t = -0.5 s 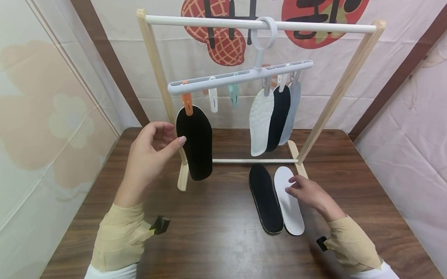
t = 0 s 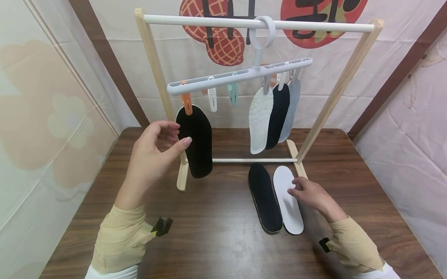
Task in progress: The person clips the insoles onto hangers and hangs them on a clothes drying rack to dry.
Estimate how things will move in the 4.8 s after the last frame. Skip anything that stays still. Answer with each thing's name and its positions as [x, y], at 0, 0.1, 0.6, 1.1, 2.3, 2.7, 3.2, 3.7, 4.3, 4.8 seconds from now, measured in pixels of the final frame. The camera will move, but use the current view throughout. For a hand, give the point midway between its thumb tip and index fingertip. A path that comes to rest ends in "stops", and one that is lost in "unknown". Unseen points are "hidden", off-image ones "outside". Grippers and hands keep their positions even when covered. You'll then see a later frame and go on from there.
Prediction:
left hand: [176, 134] [178, 133] [187, 131] [192, 128] [206, 112] [207, 106] [207, 104] [206, 99] [209, 91] [212, 92]
right hand: [281, 187] [282, 187] [284, 189] [285, 192] [284, 200] stops

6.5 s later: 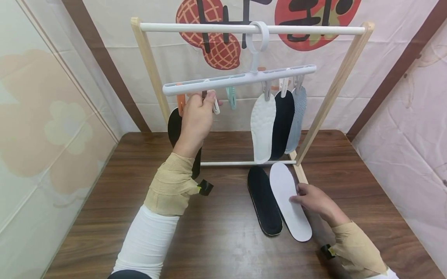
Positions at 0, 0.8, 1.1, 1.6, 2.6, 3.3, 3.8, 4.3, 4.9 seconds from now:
smooth white insole: [290, 201] [286, 198] [283, 196] [278, 194] [271, 190] [267, 188] [264, 186] [261, 184] [259, 182]
right hand: [285, 198] [280, 194] [277, 193] [273, 190] [265, 187] [262, 185] [259, 183] [256, 182] [253, 180]

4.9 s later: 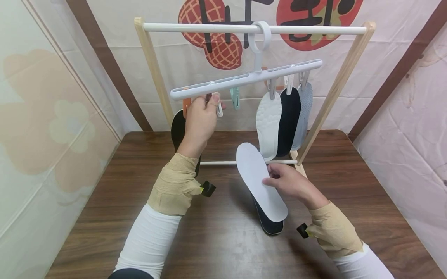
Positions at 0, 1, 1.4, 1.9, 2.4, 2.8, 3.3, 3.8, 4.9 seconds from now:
smooth white insole: [261, 182] [255, 177] [251, 175] [249, 173] [246, 170] [244, 168] [242, 165] [240, 162] [235, 153]
right hand: [256, 179] [251, 176] [247, 174] [245, 172] [241, 168] [240, 167] [237, 164] [237, 161] [232, 153]

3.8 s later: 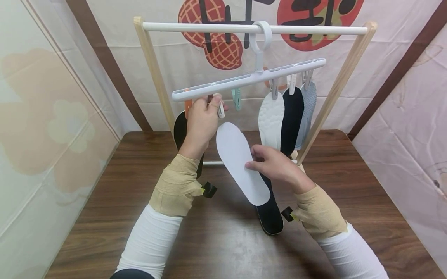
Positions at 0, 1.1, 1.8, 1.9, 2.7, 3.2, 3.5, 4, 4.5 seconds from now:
smooth white insole: [242, 164] [237, 154] [235, 152] [236, 151] [235, 152] [234, 151] [235, 151] [234, 150] [230, 147]
left hand: [212, 97] [211, 98] [210, 97] [210, 96] [208, 95] [210, 95] [212, 98] [214, 108] [211, 120]
right hand: [239, 163] [234, 154] [232, 152] [232, 152] [231, 152] [231, 152] [231, 153] [233, 155] [233, 158]

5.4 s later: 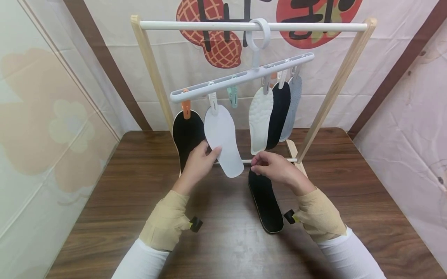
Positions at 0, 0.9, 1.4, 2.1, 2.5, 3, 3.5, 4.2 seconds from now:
left hand: [209, 147] [209, 161] [209, 170] [219, 180] [224, 183] [228, 173] [230, 164] [233, 155]
right hand: [243, 167] [257, 185] [260, 190] [262, 201] [261, 201] [260, 199] stops

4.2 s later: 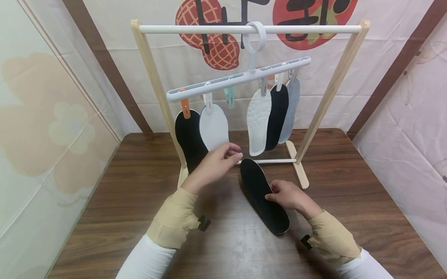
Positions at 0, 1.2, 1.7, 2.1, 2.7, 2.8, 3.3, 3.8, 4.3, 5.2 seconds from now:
black insole: [264, 197] [263, 186] [262, 182] [262, 180] [263, 176] [263, 176] [263, 175] [262, 173] [261, 172] [259, 168]
left hand: [232, 154] [229, 135] [229, 132] [227, 125] [222, 114] [221, 113] [218, 103] [220, 96] [220, 89] [225, 86]
right hand: [259, 195] [257, 186] [256, 183] [257, 181] [256, 177] [257, 177] [257, 176] [256, 175] [255, 174] [255, 171]

